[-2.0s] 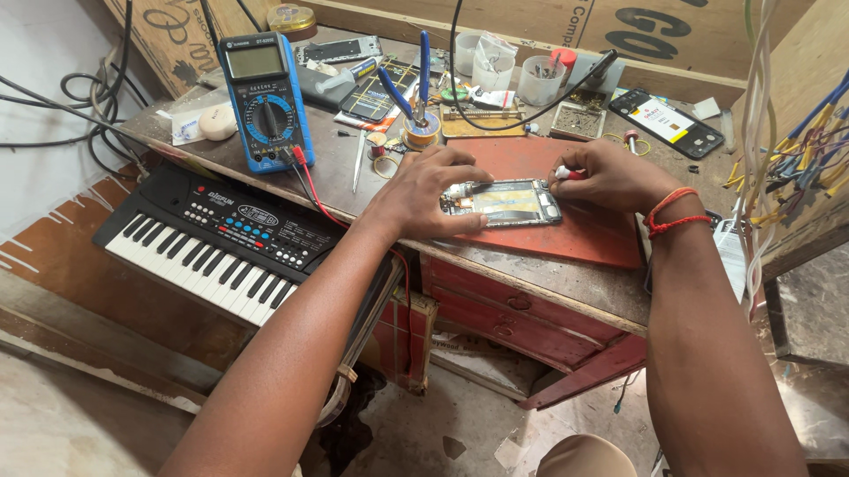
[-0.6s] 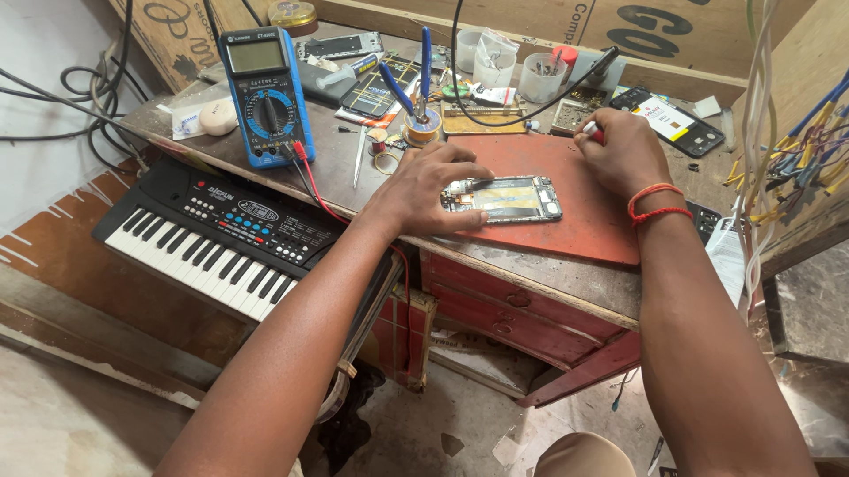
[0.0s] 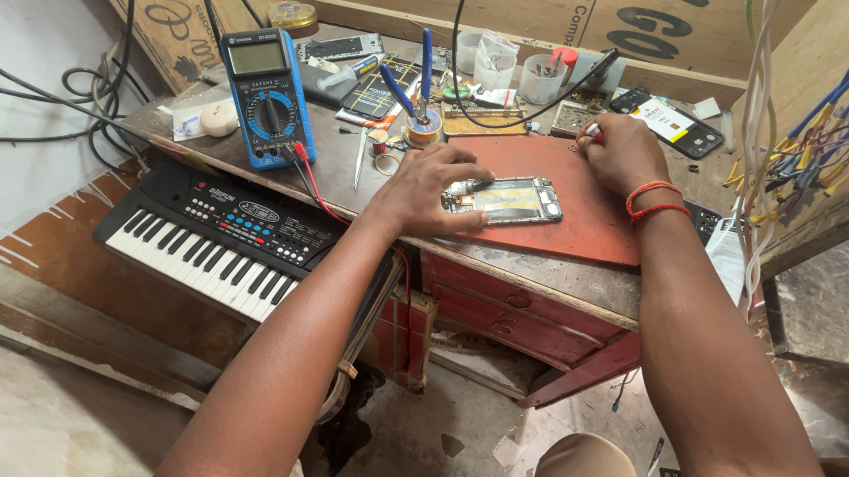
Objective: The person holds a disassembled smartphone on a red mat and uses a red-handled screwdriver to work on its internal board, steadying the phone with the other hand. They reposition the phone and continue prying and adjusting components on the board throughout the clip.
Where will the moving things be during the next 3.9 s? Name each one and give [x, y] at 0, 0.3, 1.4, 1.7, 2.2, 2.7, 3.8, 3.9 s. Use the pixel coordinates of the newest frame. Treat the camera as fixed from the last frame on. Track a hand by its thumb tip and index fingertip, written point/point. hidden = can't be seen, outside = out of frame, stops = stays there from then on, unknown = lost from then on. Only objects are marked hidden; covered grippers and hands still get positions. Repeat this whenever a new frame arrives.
red-handled screwdriver: [596, 134] [610, 109] [562, 137] [561, 137] [560, 136] [554, 138] [558, 140] [562, 140]
right hand: [581, 140]/[584, 138] [604, 112]/[595, 118] [571, 109]/[589, 88] [572, 109]/[588, 88] [564, 115]/[584, 92] [560, 126]/[572, 97] [563, 116]/[581, 99] [571, 110]/[589, 99]

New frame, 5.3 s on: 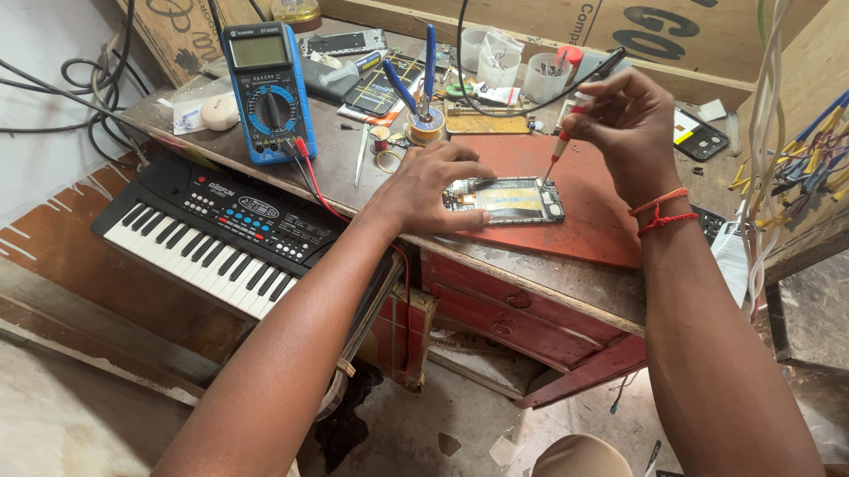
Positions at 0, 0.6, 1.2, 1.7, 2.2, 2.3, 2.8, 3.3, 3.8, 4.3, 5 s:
red-handled screwdriver: [562, 140] [564, 136] [570, 138] [568, 137] [566, 137] [566, 136] [570, 137] [568, 134] [571, 137] [580, 147] [574, 152]
right hand: [567, 118]/[584, 96] [579, 116]/[589, 97] [579, 110]/[597, 97] [581, 112]/[597, 97] [583, 115]/[591, 98] [575, 116]/[590, 95] [580, 107]/[596, 99] [584, 119]/[594, 95] [577, 126]/[596, 88] [556, 164]/[558, 161] [554, 169]/[548, 162]

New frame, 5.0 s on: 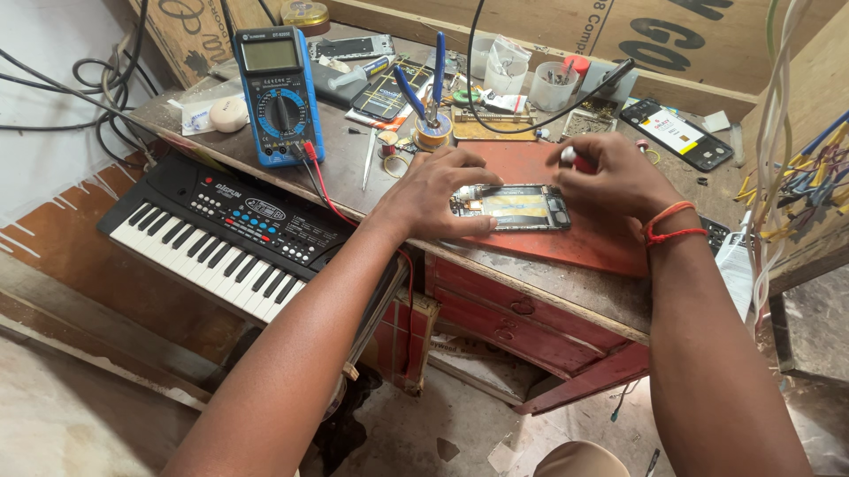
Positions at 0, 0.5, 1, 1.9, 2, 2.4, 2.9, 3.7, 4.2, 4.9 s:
red-handled screwdriver: [578, 160] [585, 145] [580, 145] [576, 145] [582, 145] [584, 145] [584, 141] [579, 146] [580, 146] [574, 148]
right hand: [558, 176]/[553, 169] [593, 119]/[612, 95] [590, 119]/[611, 99] [578, 128]/[604, 102] [591, 121]/[613, 101] [593, 125]/[614, 104] [593, 119]/[614, 94] [581, 130]/[600, 101] [583, 129]/[602, 100] [571, 135]/[598, 116]

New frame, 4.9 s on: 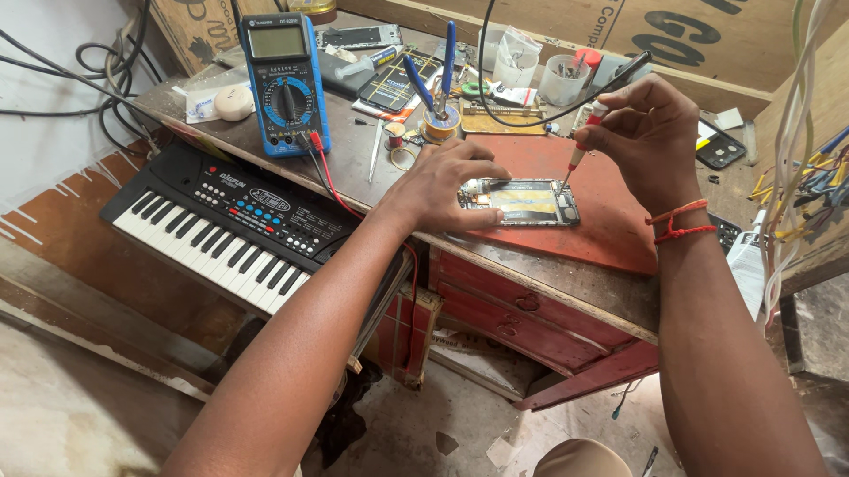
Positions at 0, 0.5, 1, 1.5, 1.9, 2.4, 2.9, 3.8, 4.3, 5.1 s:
right hand: [580, 131]/[608, 112] [589, 119]/[615, 104] [597, 122]/[608, 105] [589, 125]/[603, 102] [591, 122]/[611, 102] [596, 119]/[611, 103] [595, 122]/[608, 103] [579, 125]/[595, 102] stops

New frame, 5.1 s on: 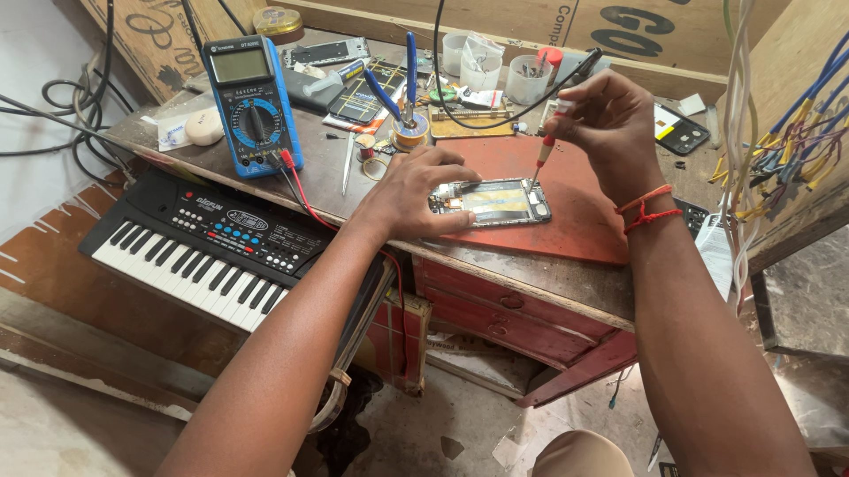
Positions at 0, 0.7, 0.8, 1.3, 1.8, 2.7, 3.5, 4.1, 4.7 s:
red-handled screwdriver: [549, 139] [546, 137] [549, 138] [553, 139] [547, 139] [547, 140] [554, 138] [576, 143] [572, 168]
right hand: [550, 120]/[564, 99] [557, 122]/[565, 100] [548, 122]/[566, 94] [553, 115]/[572, 97] [556, 119]/[565, 95] [558, 121]/[566, 98] [558, 132]/[568, 98] [563, 174]/[557, 156] [557, 205]/[552, 180]

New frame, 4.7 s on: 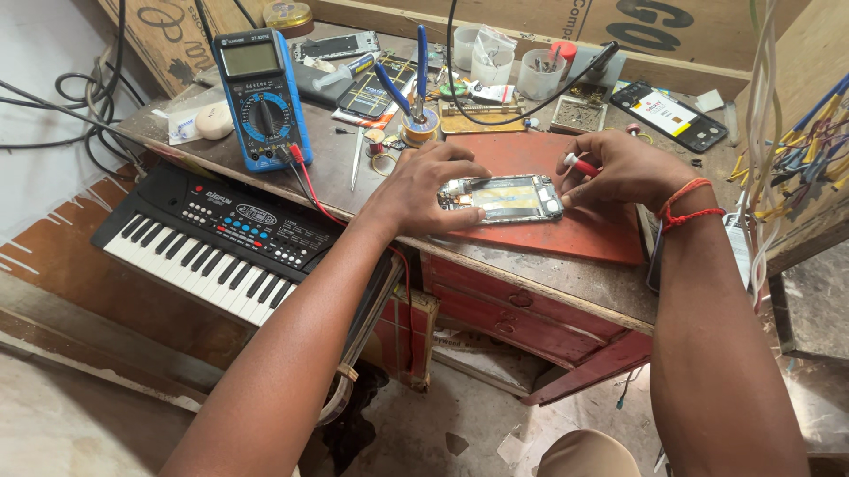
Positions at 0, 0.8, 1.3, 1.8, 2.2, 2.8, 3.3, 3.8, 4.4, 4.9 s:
red-handled screwdriver: [584, 166] [583, 162] [626, 129] [618, 124] [613, 129] [620, 140] [627, 134] [620, 135] [592, 136] [590, 136]
small phone speaker module: [550, 200] [558, 195] [601, 135] [594, 139] [587, 143] [589, 147] [597, 141] [591, 143] [559, 152] [556, 158]
right hand: [567, 202]/[563, 177] [567, 196]/[562, 178] [614, 148]/[621, 137] [597, 131]/[609, 119] [597, 137]/[607, 124] [608, 159]/[617, 149] [611, 146]/[625, 136] [604, 149]/[619, 139] [575, 152]/[586, 134] [571, 150]/[586, 144]

